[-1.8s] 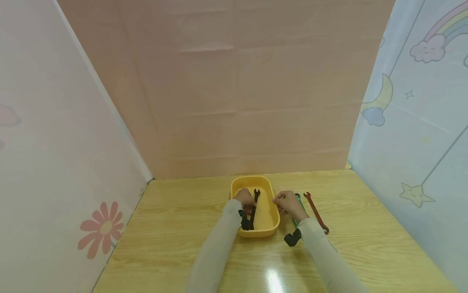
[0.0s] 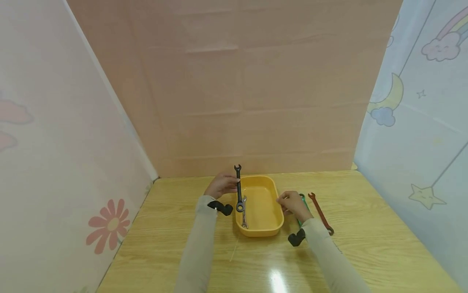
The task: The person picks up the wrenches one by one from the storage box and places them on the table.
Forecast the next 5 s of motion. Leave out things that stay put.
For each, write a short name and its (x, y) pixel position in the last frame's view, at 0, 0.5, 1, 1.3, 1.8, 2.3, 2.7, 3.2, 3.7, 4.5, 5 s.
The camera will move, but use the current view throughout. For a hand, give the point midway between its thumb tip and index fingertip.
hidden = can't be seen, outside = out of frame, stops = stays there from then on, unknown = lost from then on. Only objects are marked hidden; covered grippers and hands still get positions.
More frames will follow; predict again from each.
black combination wrench: (239, 188) (227, 194) (226, 203) (226, 207) (224, 212) (223, 214) stops
left hand: (242, 181) (231, 187) (230, 197) (230, 200) (228, 206) (227, 208) (228, 210) (228, 212) stops

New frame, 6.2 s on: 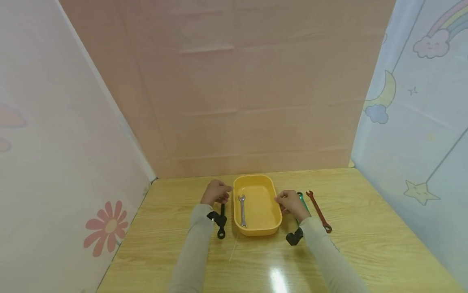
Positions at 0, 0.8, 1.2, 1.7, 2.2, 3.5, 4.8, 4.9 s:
left hand: (234, 192) (249, 195) (251, 197) (252, 200) (251, 205) (253, 205) (256, 202) (256, 201)

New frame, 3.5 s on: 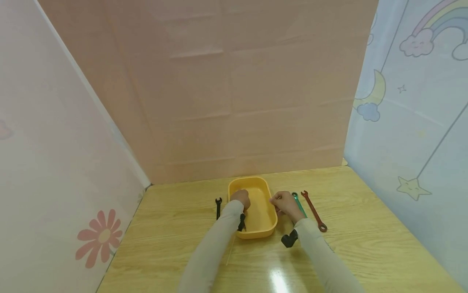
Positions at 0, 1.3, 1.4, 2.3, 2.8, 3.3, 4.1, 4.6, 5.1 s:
small silver wrench: hidden hidden hidden (246, 209) (244, 207) (245, 198) (237, 194) (225, 196) (211, 203)
left hand: (250, 207) (252, 204) (252, 203) (253, 199) (249, 201) (250, 192) (241, 187) (228, 189) (214, 196)

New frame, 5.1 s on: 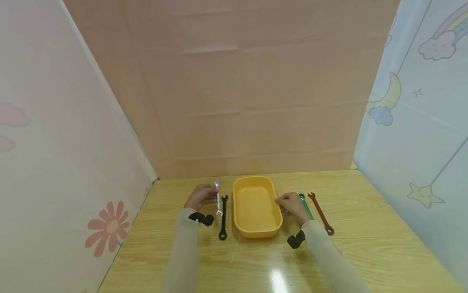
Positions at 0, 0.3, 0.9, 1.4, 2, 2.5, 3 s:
small silver wrench: (218, 199) (211, 203) (209, 209) (211, 214) stops
left hand: (221, 192) (214, 196) (213, 204) (215, 208) stops

